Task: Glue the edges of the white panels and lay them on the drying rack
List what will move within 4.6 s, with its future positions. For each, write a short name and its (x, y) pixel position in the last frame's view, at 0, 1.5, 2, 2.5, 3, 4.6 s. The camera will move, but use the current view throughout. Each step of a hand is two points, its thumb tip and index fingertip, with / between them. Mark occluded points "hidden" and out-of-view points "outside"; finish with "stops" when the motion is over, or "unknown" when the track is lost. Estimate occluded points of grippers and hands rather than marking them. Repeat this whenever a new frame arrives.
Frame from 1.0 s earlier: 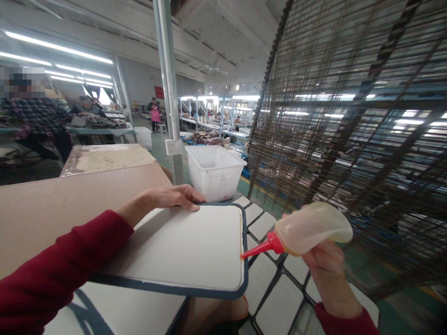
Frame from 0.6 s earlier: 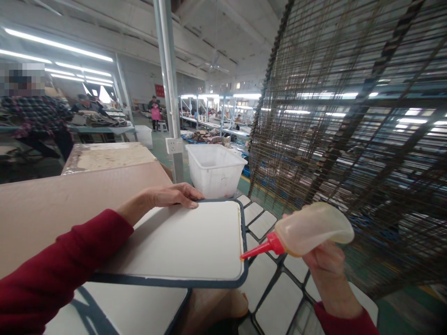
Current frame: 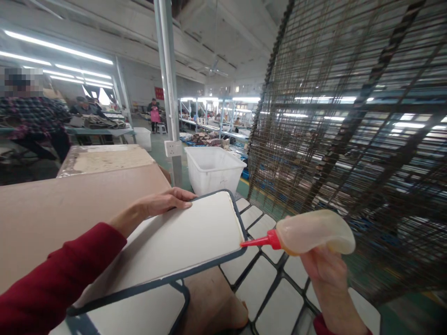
white panel with dark blue border: (175, 244) (192, 241) (189, 244) (188, 247) (187, 250) (192, 247)
glue squeeze bottle with red nozzle: (309, 233) (304, 226) (297, 230) (290, 235) (285, 234) (271, 248)
right hand: (320, 241)/(311, 219) (307, 230)/(318, 221) (301, 237)/(312, 231) (291, 241)/(297, 234) (288, 242)/(291, 235) (276, 253)/(282, 233)

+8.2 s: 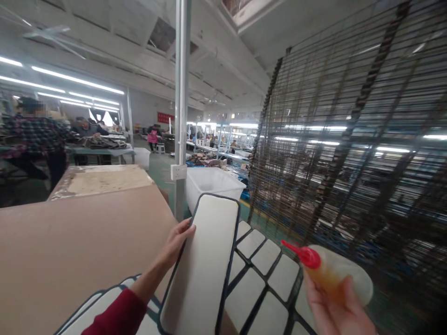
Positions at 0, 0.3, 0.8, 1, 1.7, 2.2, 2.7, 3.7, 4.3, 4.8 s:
white panel with dark blue border: (205, 262) (208, 271) (213, 309) (214, 315) (204, 306) (203, 296) (204, 289) (203, 290) (208, 288) (217, 270)
glue squeeze bottle with red nozzle: (334, 272) (371, 263) (360, 233) (356, 234) (337, 242) (344, 251) (339, 246) (341, 246) (341, 255) (331, 266)
left hand: (197, 226)/(200, 221) (208, 234)/(213, 226) (224, 265)/(233, 259) (224, 271)/(235, 261) (215, 254)/(222, 246) (207, 248)/(212, 240) (207, 246)/(212, 237) (205, 247)/(212, 237) (210, 246)/(214, 238) (204, 230)/(202, 230)
right hand: (343, 271)/(325, 260) (385, 259)/(375, 247) (374, 242)/(355, 219) (365, 242)/(349, 218) (351, 249)/(338, 228) (350, 259)/(354, 242) (345, 254)/(348, 239) (347, 255)/(352, 245) (347, 264)/(351, 252) (338, 267)/(334, 255)

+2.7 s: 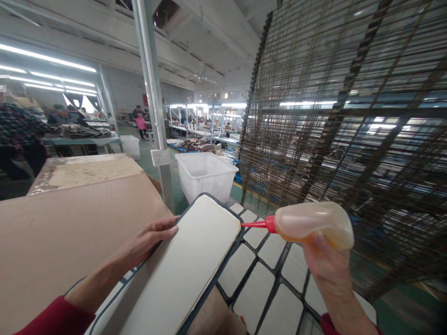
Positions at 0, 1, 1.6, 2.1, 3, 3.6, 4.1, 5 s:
white panel with dark blue border: (178, 270) (177, 271) (183, 268) (197, 251) (190, 243) (193, 230) (192, 217) (237, 216)
glue squeeze bottle with red nozzle: (309, 222) (312, 222) (310, 230) (300, 241) (284, 254) (288, 268) (291, 250) (260, 241)
left hand: (181, 230)/(190, 221) (180, 231)/(190, 221) (184, 230)/(192, 222) (184, 214)/(181, 215) (176, 213)/(175, 210) (169, 212)/(172, 207) (165, 214)/(165, 207) (186, 249)/(188, 239)
right hand: (313, 229)/(320, 215) (316, 230)/(323, 220) (314, 239)/(321, 227) (305, 242)/(306, 231) (287, 261)/(288, 247) (291, 272)/(298, 260) (293, 254)/(290, 246) (269, 238)/(267, 234)

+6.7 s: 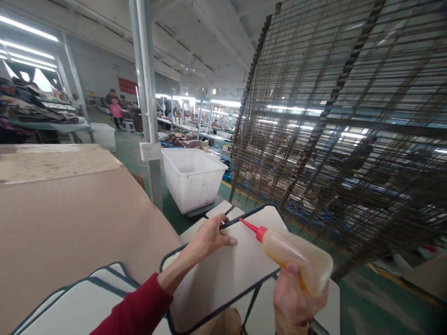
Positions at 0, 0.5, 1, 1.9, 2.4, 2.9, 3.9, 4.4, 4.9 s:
white panel with dark blue border: (225, 266) hidden hidden (213, 264) (222, 273) (228, 269) (222, 258) (217, 256) (215, 251)
glue squeeze bottle with red nozzle: (293, 254) (281, 259) (307, 253) (370, 240) (383, 242) (400, 259) (404, 277) (400, 275) (391, 273)
right hand: (290, 257)/(312, 257) (276, 264)/(298, 261) unknown

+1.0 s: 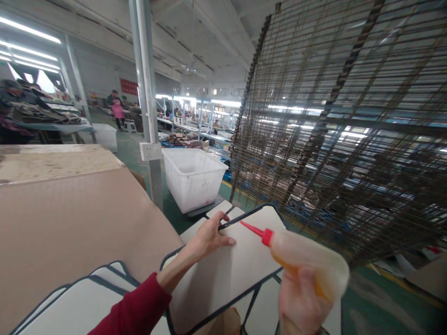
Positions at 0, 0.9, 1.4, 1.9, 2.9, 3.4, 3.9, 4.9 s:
white panel with dark blue border: hidden (210, 263) (219, 272) (225, 268) (220, 257) (215, 255) (213, 250) (220, 258)
glue squeeze bottle with red nozzle: (304, 253) (367, 239) (380, 242) (397, 258) (400, 276) (396, 275) (389, 272) (368, 269)

